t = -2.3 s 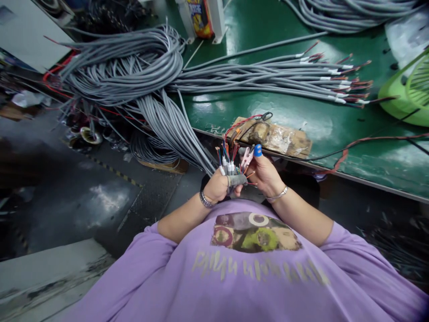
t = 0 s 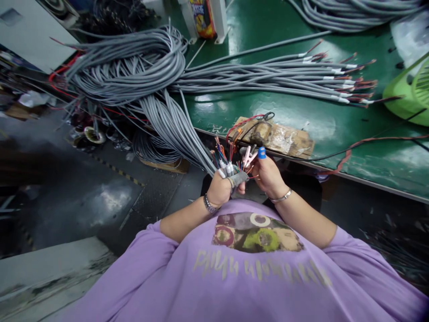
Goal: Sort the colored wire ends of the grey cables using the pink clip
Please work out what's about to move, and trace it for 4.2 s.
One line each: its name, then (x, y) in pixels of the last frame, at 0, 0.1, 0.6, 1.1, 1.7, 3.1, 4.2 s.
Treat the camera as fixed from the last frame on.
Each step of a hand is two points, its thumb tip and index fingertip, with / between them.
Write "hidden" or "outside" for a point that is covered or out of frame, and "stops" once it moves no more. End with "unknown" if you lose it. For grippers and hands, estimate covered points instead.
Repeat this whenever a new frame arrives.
left hand: (248, 173)/(242, 183) (248, 173)/(242, 183) (248, 175)/(242, 185) (243, 172)/(240, 180) (246, 179)/(242, 187) (241, 174)/(239, 183) (239, 174)/(238, 181)
right hand: (259, 145)/(243, 156) (262, 143)/(242, 153) (265, 142)/(245, 153) (257, 149)/(247, 159) (244, 176)/(248, 174) (268, 141)/(247, 156) (261, 156)/(245, 167)

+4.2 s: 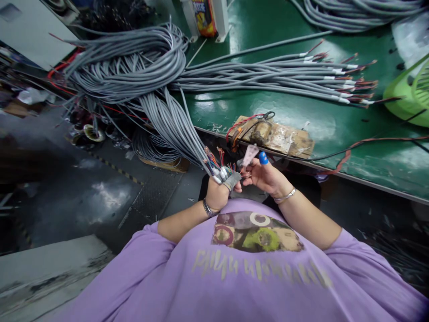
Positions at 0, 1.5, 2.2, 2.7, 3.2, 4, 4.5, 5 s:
right hand: (261, 155)/(245, 166) (261, 143)/(243, 157) (264, 139)/(245, 152) (267, 141)/(247, 153) (245, 175)/(246, 176) (245, 165)/(247, 171) (252, 144)/(246, 157) (258, 142)/(245, 156)

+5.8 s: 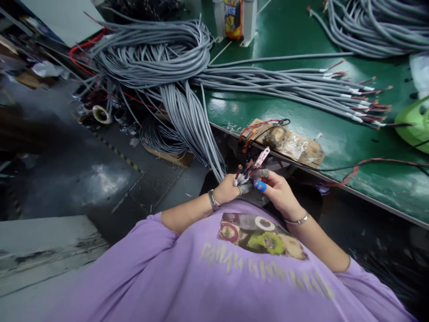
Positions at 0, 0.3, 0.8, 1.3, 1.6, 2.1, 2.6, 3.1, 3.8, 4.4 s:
left hand: (257, 193)/(253, 188) (253, 187)/(253, 185) (256, 185)/(245, 189) (250, 179)/(245, 186) (247, 172)/(243, 179) (247, 174)/(244, 182) (248, 175)/(244, 183) (250, 179)/(242, 187) (250, 184)/(242, 190) (254, 175)/(247, 182)
right hand: (255, 185)/(255, 179) (259, 177)/(260, 177) (253, 177)/(255, 178) (249, 174)/(252, 177) (249, 175)/(253, 176) (247, 170)/(252, 175) (246, 170)/(249, 173) (258, 172)/(255, 167) (256, 167)/(256, 165) (274, 150)/(259, 162)

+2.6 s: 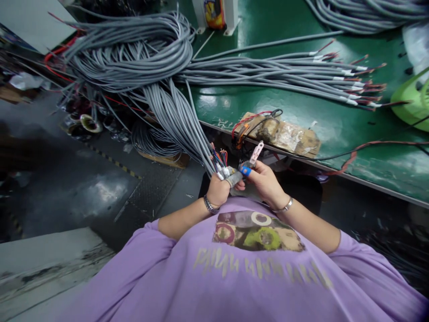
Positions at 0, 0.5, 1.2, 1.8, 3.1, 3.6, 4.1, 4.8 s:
left hand: (243, 172)/(241, 181) (246, 177)/(239, 184) (247, 182)/(240, 189) (249, 172)/(244, 180) stops
right hand: (241, 168)/(245, 170) (254, 168)/(250, 163) (251, 163)/(251, 161) (268, 144)/(254, 157) (269, 138)/(250, 152) (271, 136)/(252, 151) (266, 142)/(252, 151) (265, 138)/(252, 148)

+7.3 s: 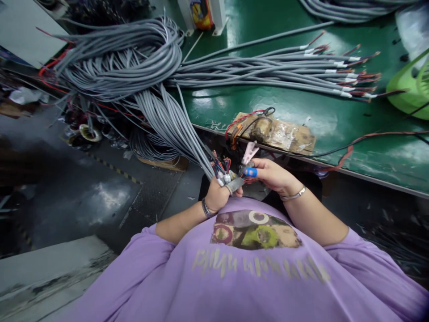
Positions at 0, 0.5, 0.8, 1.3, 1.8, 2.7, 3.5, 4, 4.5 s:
left hand: (245, 180)/(241, 189) (245, 176)/(244, 185) (246, 182)/(244, 189) (237, 172)/(236, 179) (239, 175)/(238, 183) (240, 173)/(237, 180) (247, 173)/(241, 183) (244, 170)/(241, 178) (246, 169)/(242, 179)
right hand: (248, 172)/(246, 174) (247, 175)/(245, 174) (241, 175)/(243, 178) (238, 171)/(243, 171) (237, 171)/(242, 173) (257, 147)/(251, 158) (265, 136)/(246, 152) (260, 141)/(248, 154) (260, 140)/(235, 156)

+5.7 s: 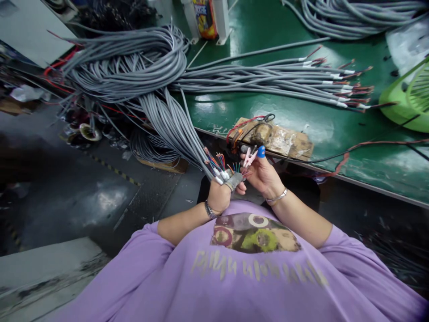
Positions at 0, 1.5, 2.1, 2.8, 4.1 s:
left hand: (241, 173)/(241, 182) (248, 188)/(244, 194) (242, 180)/(242, 186) (236, 173)/(233, 178) (244, 174)/(241, 181)
right hand: (258, 144)/(246, 154) (238, 178)/(241, 179) (239, 174)/(241, 175) (240, 173)/(243, 174) (260, 144)/(245, 157)

